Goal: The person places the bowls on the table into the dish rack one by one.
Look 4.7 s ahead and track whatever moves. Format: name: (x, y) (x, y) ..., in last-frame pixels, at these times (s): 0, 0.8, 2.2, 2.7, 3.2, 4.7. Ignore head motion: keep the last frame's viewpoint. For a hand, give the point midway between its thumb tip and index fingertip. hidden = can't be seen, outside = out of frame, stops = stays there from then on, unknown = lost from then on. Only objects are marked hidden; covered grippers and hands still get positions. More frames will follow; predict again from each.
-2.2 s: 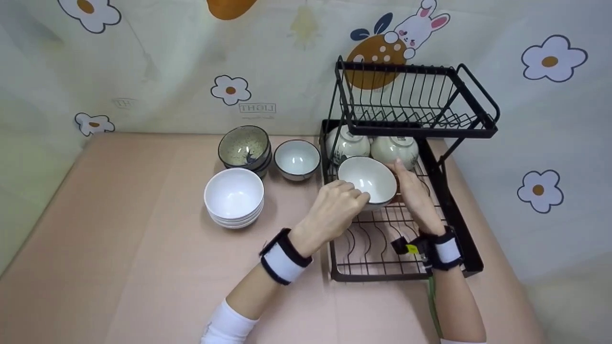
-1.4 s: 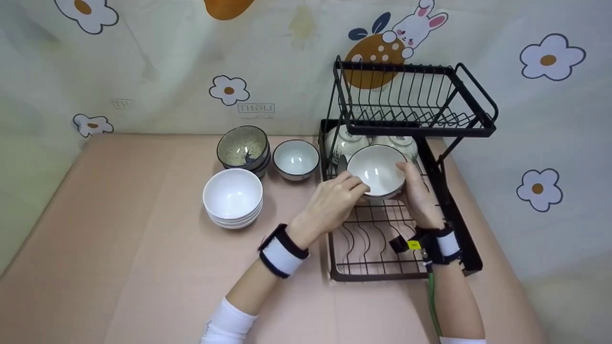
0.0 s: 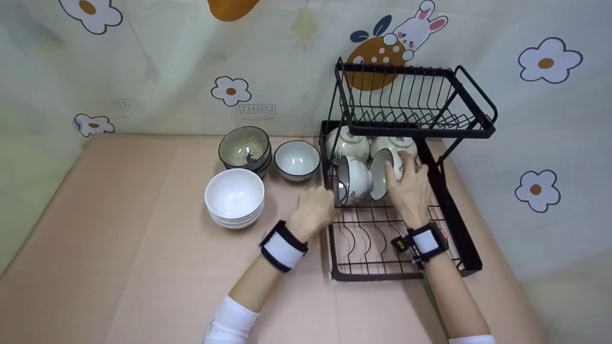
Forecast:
floral bowl with dark rim: (385, 173) (370, 176) stops
pale blue bowl with dark rim: (296, 161) (296, 161) (297, 158) (298, 166) (296, 177) (366, 181)
left hand: (329, 212) (329, 212) (303, 182) (301, 189) (305, 194) (355, 212)
right hand: (390, 160) (366, 168) (389, 175) (388, 175) (387, 176) (380, 167)

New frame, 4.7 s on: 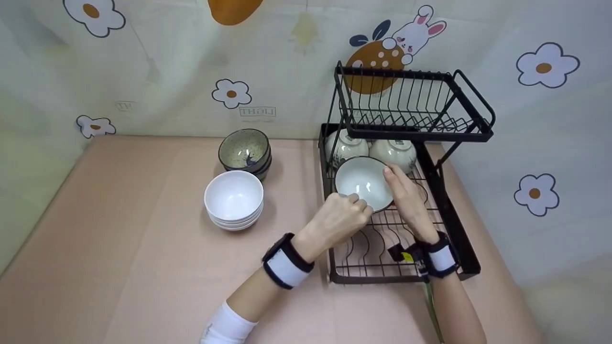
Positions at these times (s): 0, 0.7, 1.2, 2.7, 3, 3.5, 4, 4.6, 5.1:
pale blue bowl with dark rim: (364, 183) (375, 178) (407, 166) (406, 173) (395, 177) (387, 177) (386, 178) (386, 179) (388, 183)
left hand: (353, 214) (361, 204) (339, 194) (327, 206) stops
right hand: (378, 170) (388, 169) (431, 156) (420, 164) (403, 164) (387, 169) (384, 170) (384, 170) (404, 167)

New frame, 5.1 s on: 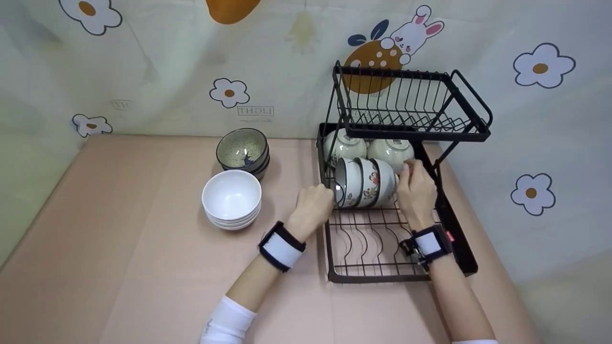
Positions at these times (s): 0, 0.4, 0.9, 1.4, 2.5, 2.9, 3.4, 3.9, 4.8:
plain white bowl: (231, 196) (231, 196) (231, 196) (229, 195) (231, 180) (248, 159) (294, 153) (321, 162) (360, 173)
left hand: (322, 205) (323, 206) (261, 181) (261, 194) (259, 185) (265, 181) (291, 181) (312, 191) (340, 204)
right hand: (402, 166) (413, 167) (411, 169) (410, 169) (409, 169) (409, 169) (407, 171) (396, 172) (386, 181)

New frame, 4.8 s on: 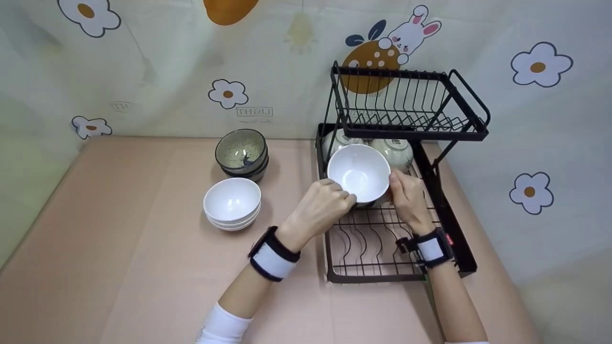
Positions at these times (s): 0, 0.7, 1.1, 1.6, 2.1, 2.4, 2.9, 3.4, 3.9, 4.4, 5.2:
plain white bowl: (359, 173) (370, 177) (389, 170) (408, 164) (416, 165) (409, 171) (399, 179) (396, 180) (395, 185) stops
left hand: (339, 204) (355, 211) (350, 202) (323, 218) (321, 219) (322, 218) (322, 218) (321, 219) (286, 192) (257, 193) (258, 192)
right hand: (384, 181) (387, 170) (404, 162) (422, 157) (421, 158) (411, 162) (395, 170) (391, 174) (398, 170) stops

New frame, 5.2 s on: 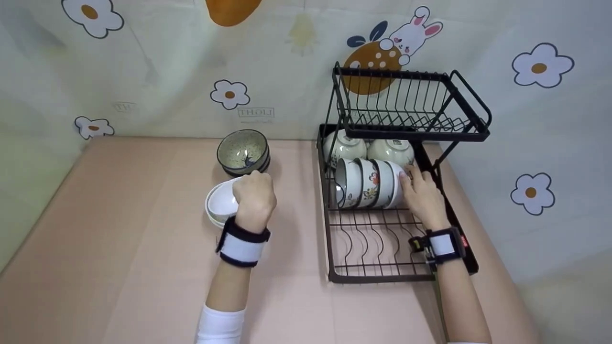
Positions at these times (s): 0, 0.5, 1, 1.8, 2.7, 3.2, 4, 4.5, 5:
plain white bowl: (229, 198) (246, 181) (297, 166) (353, 175) (369, 183) (398, 171) (433, 165) (426, 170) (416, 178)
left hand: (260, 192) (266, 190) (296, 189) (335, 204) (350, 214) (342, 215) (324, 218) (321, 224) (321, 224)
right hand: (401, 171) (404, 171) (408, 169) (390, 169) (384, 171) (415, 161) (441, 157) (430, 160) (413, 169)

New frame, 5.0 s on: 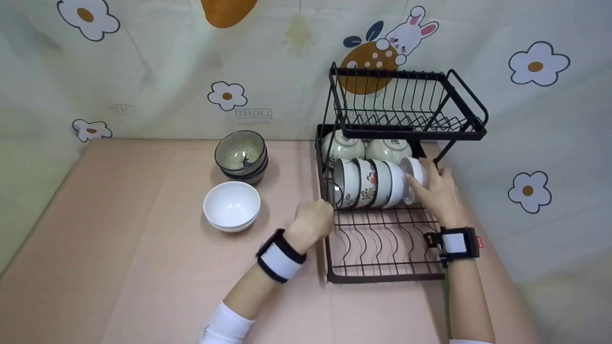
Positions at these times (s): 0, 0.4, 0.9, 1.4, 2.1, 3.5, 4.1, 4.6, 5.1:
plain white bowl: (231, 204) (231, 204) (231, 204) (231, 204) (229, 205) (260, 177) (329, 171) (357, 180) (365, 190)
left hand: (319, 224) (321, 224) (320, 223) (301, 209) (264, 197) (279, 195) (318, 203) (338, 214) (343, 216)
right hand: (410, 169) (405, 171) (407, 171) (408, 169) (416, 165) (412, 166) (388, 173) (382, 175) (378, 179)

